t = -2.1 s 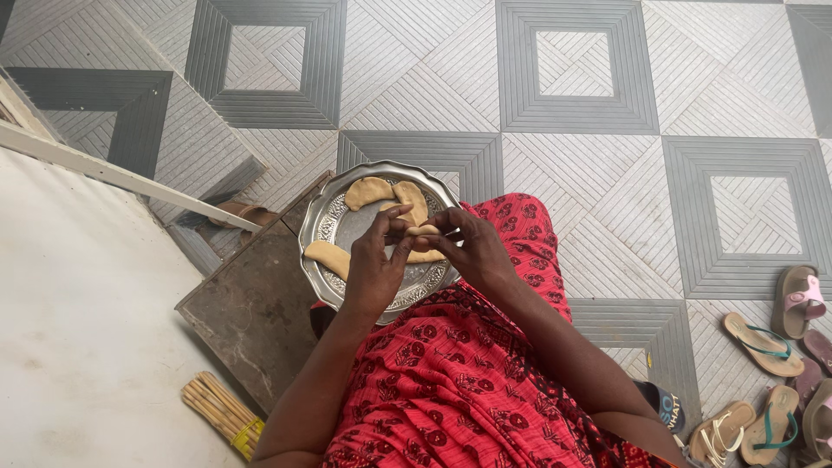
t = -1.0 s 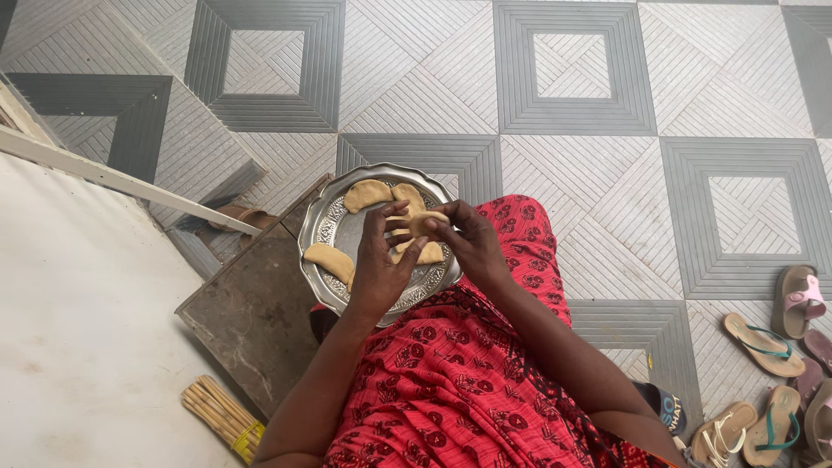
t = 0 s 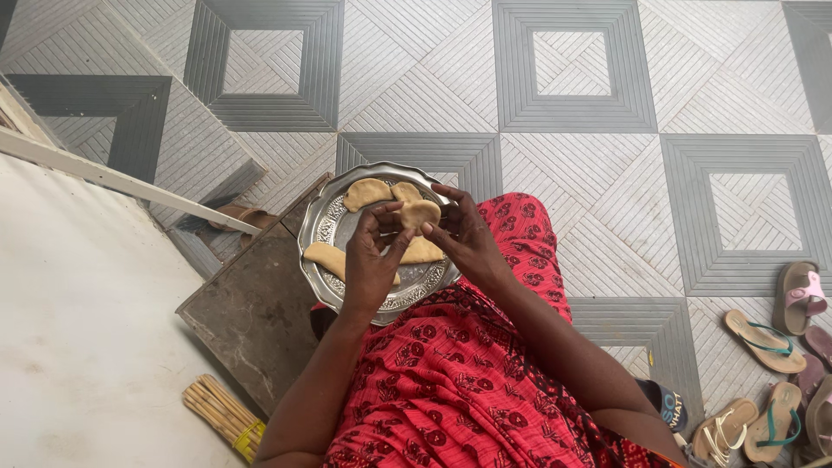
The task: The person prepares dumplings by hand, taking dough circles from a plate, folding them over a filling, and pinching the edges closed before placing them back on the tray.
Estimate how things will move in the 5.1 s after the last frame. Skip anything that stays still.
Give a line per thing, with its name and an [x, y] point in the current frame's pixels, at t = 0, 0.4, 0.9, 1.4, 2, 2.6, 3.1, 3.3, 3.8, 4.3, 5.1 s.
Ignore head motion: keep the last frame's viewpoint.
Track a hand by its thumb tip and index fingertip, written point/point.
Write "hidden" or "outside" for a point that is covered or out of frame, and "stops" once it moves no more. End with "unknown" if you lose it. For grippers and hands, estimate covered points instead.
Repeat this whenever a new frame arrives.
small round dough piece: [419, 216] [424, 225] [421, 228] [420, 228] [417, 238] [419, 234] [418, 234] [419, 235] [420, 241] [429, 236] [418, 226]
left hand: [415, 231]/[402, 204] [414, 230]/[405, 204] [416, 231]/[412, 213] [412, 229]/[410, 209] [413, 229]/[411, 218] [414, 229]/[415, 204] [414, 231]/[409, 205] [410, 229]/[396, 200] [412, 233]/[404, 214] [408, 229]/[400, 208] [412, 233]/[413, 217]
right hand: [427, 227]/[431, 197] [430, 224]/[429, 221] [431, 227]/[430, 223] [438, 216]/[431, 211] [428, 230]/[424, 223] [431, 227]/[425, 218] [423, 234]/[416, 214] [424, 233]/[419, 221] [420, 244]/[420, 210] [431, 236]/[422, 222] [427, 230]/[416, 217]

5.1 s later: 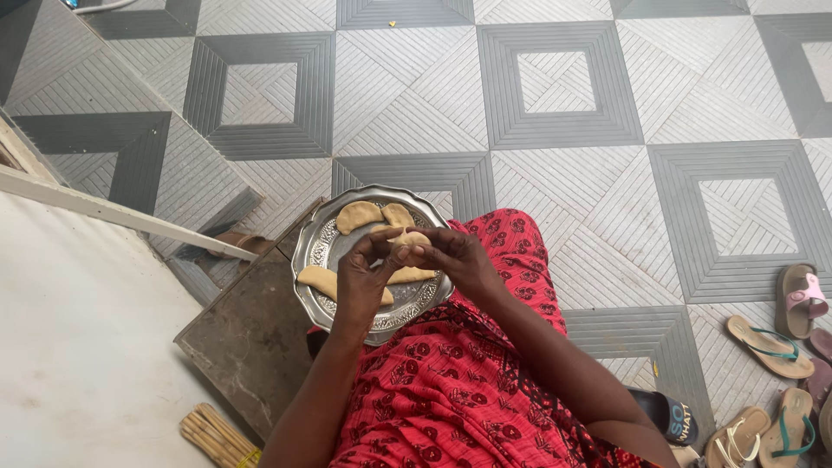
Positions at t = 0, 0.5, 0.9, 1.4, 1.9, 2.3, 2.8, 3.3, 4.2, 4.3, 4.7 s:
left hand: [405, 251]/[406, 235] [405, 254]/[406, 235] [418, 260]/[400, 234] [418, 261]/[401, 234] [413, 258]/[393, 230] [419, 261]/[398, 227] [405, 252]/[390, 225] [413, 258]/[395, 222] [415, 260]/[398, 222] [418, 262]/[400, 223] [409, 259]/[389, 222]

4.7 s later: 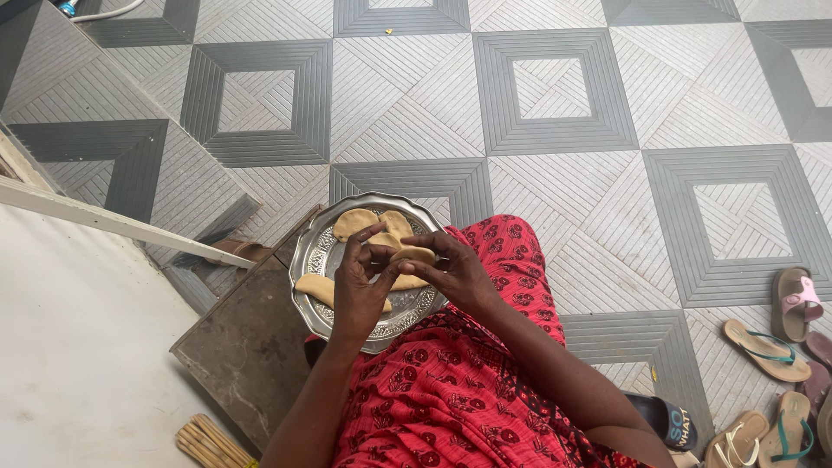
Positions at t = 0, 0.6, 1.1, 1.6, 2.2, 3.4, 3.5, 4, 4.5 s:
small round dough piece: [413, 257] [410, 254] [411, 255] [420, 246] [369, 278] [375, 282] [380, 283] [398, 282] [401, 279]
left hand: [405, 263]/[384, 226] [404, 263]/[387, 227] [404, 261]/[383, 224] [396, 253]/[388, 220] [347, 240]/[375, 214] [317, 233]/[389, 197] [318, 232]/[391, 197] [335, 234]/[405, 201] [336, 234]/[406, 200]
right hand: [413, 263]/[409, 247] [413, 254]/[408, 248] [412, 261]/[409, 239] [423, 250]/[419, 236] [399, 333]/[375, 268] [420, 302]/[380, 260] [432, 285]/[387, 255] [436, 290]/[403, 253] [425, 306]/[401, 264]

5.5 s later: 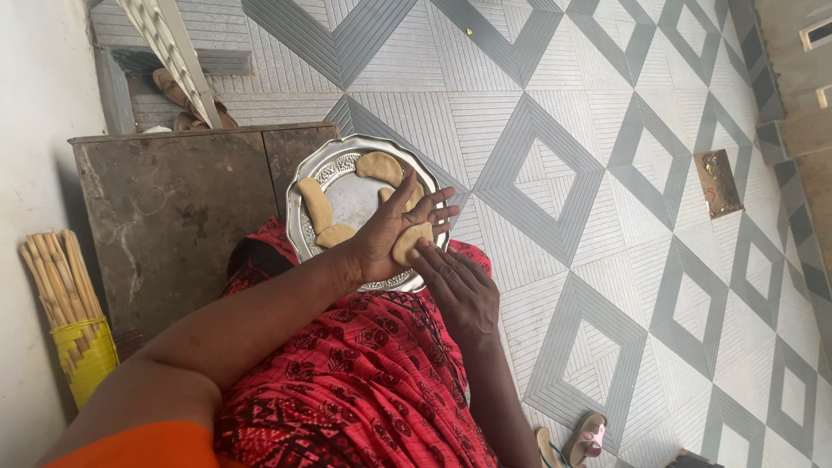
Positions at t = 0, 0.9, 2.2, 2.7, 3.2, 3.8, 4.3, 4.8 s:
small round dough piece: [412, 243] [435, 243] [451, 245] [441, 236] [429, 240] [433, 238] [429, 242] [386, 229]
left hand: [401, 171]/[453, 192] [442, 235]/[446, 226] [448, 261]/[441, 231] [433, 239]/[434, 206] [430, 236]/[433, 194] [428, 239]/[429, 188] [419, 238]/[431, 194] [384, 163]/[428, 175]
right hand: [425, 272]/[415, 250] [451, 242]/[448, 233] [471, 245]/[464, 233] [455, 236]/[445, 226] [437, 240]/[432, 233] [442, 235]/[433, 228] [426, 244]/[424, 232] [390, 281]/[396, 236]

